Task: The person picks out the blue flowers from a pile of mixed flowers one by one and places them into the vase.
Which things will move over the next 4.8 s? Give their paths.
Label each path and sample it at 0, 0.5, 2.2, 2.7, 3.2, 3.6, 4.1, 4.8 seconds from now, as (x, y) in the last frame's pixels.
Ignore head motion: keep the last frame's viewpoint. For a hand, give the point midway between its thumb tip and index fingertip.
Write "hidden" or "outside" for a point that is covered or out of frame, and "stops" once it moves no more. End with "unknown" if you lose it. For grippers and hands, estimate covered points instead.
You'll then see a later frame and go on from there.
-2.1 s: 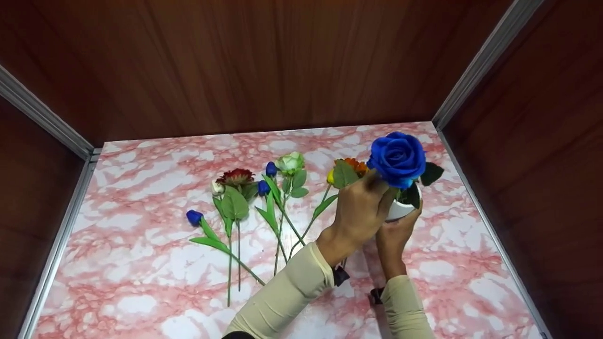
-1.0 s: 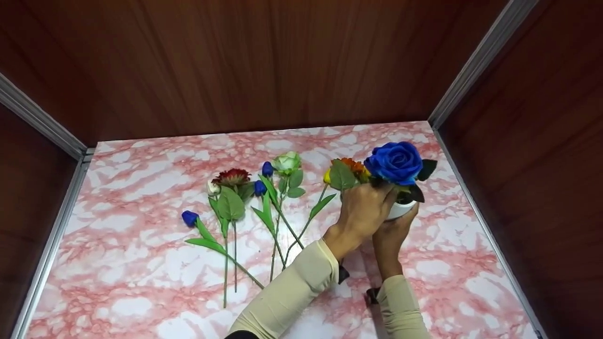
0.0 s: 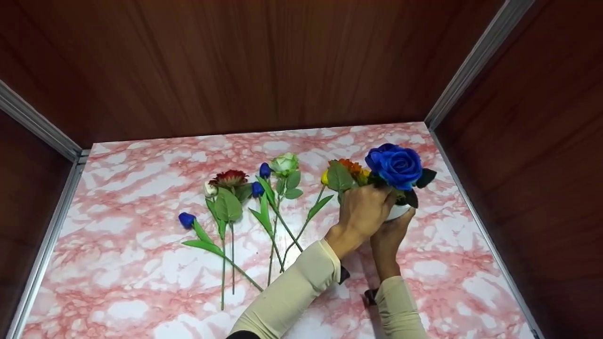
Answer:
blue rose: (398, 169) (398, 166) (418, 183) (424, 184) stops
left hand: (396, 192) (400, 189) (407, 200) (405, 203) (403, 198) (391, 197) (371, 198) (323, 201)

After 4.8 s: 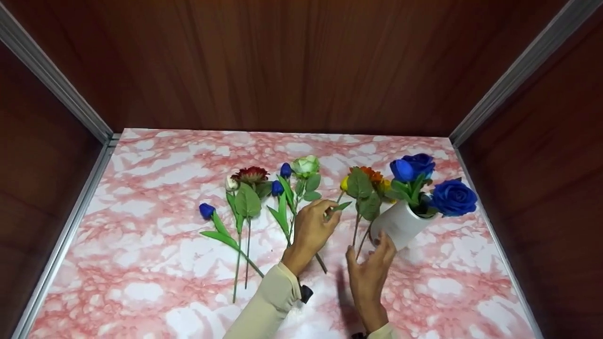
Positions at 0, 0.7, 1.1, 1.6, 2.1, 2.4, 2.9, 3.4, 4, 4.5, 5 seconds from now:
blue tulip: (290, 199) (290, 199) (290, 199) (294, 198) (291, 190) (287, 185) (299, 175) (322, 168) (351, 157) (356, 152) (365, 156)
left hand: (345, 206) (306, 213) (306, 220) (309, 216) (307, 204) (306, 201) (323, 194) (349, 189) (381, 176) (386, 173) (395, 174)
right hand: (372, 236) (335, 237) (326, 251) (324, 250) (327, 248) (336, 248) (374, 242) (408, 238) (416, 224) (415, 214) (415, 212)

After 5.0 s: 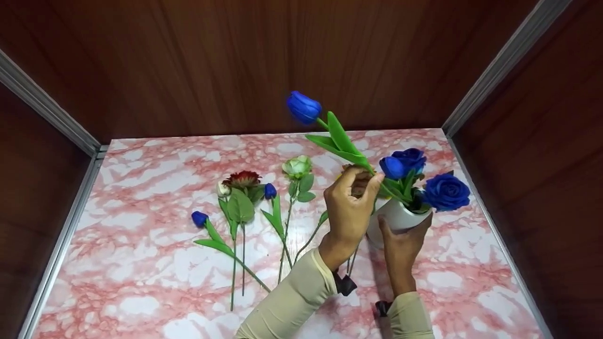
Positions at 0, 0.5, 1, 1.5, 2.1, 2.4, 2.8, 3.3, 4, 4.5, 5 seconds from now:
blue tulip: (352, 155) (389, 156) (412, 168) (408, 160) (402, 174) (390, 187) (390, 183) (391, 182) (396, 187) stops
left hand: (384, 172) (401, 177) (410, 183) (413, 183) (415, 194) (413, 182) (405, 177) (406, 176) (406, 183) (408, 189) (408, 191)

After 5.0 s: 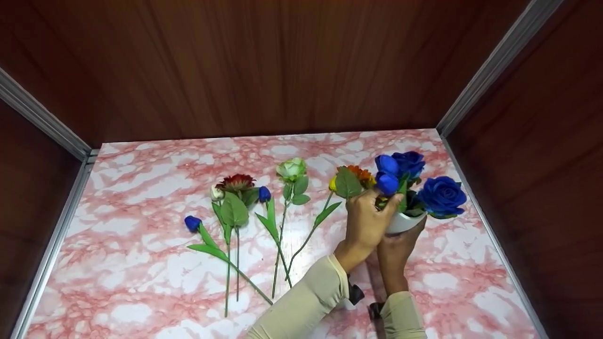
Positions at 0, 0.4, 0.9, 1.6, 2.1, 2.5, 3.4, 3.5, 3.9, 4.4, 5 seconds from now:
left hand: (402, 194) (405, 195) (407, 195) (407, 196) (401, 202) (395, 205) (379, 208) (378, 208) (376, 207) (369, 208) (356, 209)
right hand: (405, 210) (407, 211) (405, 211) (404, 209) (405, 209) (405, 210) (404, 223) (403, 225) (397, 230) (383, 231) (371, 231)

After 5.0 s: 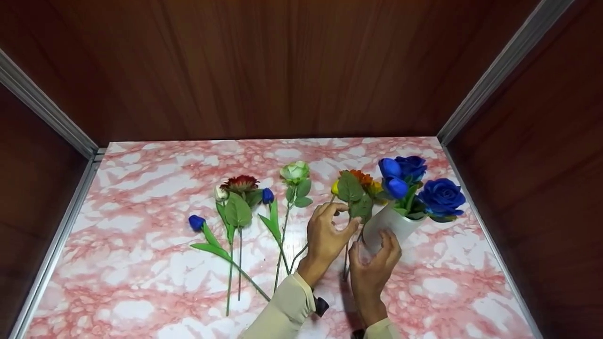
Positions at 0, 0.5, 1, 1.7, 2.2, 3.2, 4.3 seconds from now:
left hand: (359, 211) (344, 211) (331, 212) (315, 213) (301, 215) (286, 219) (285, 231)
right hand: (373, 233) (357, 235) (344, 239) (333, 242) (327, 245) (308, 252) (294, 267)

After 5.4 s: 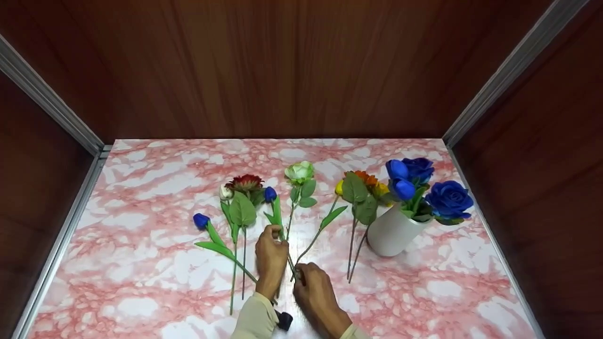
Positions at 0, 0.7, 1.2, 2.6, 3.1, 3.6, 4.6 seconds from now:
blue tulip: (277, 221) (280, 217) (278, 215) (274, 208) (275, 208) (281, 211) (308, 215)
left hand: (288, 231) (285, 217) (286, 214) (280, 206) (282, 206) (288, 207) (312, 212)
right hand: (303, 272) (305, 262) (309, 259) (341, 246) (365, 240) (385, 240) (408, 237)

